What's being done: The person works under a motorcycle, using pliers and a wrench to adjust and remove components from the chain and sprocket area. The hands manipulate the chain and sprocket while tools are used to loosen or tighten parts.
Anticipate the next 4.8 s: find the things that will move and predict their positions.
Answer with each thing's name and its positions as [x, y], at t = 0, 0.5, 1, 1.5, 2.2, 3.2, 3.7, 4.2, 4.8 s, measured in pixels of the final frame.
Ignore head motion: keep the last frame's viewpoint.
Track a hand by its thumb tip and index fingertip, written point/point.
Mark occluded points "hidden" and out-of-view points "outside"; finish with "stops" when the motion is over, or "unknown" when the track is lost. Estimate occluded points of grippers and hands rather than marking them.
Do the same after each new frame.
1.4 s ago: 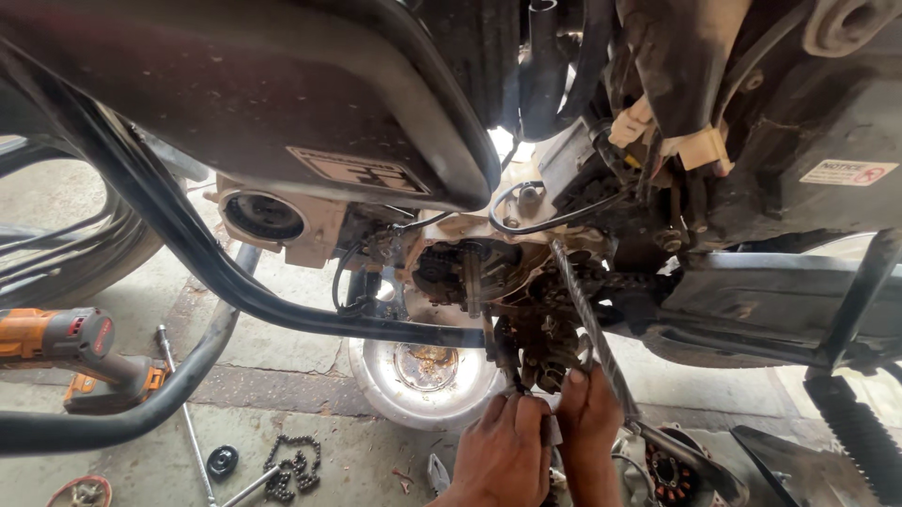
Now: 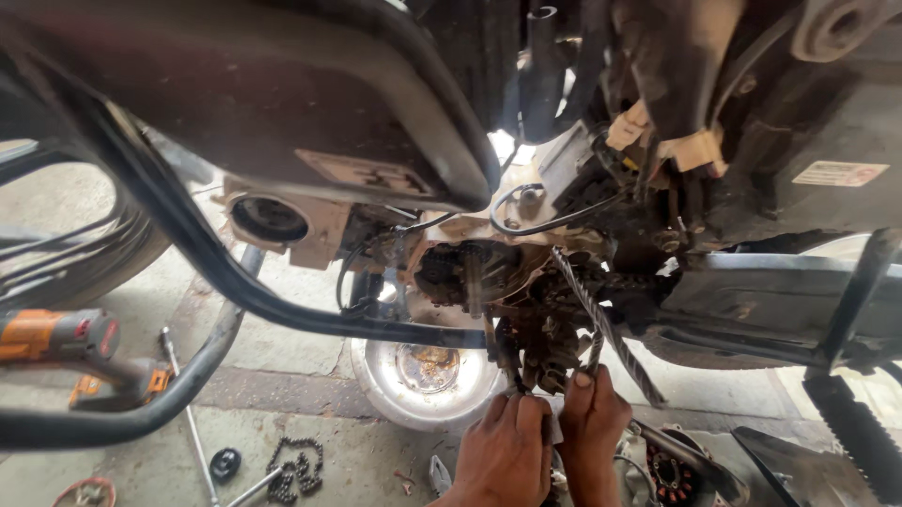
long metal T-handle wrench: [606, 327] [609, 332] [614, 354] [623, 369] [636, 362] [625, 363] [609, 333] [605, 356] [693, 388]
right hand: [588, 377]/[575, 390] [592, 380]/[578, 403] [578, 385]/[573, 394] [591, 384]/[579, 395] [592, 384]/[583, 387] [597, 385]/[578, 399] [587, 379]/[571, 396] [582, 383]/[573, 395] [631, 436]/[603, 453]

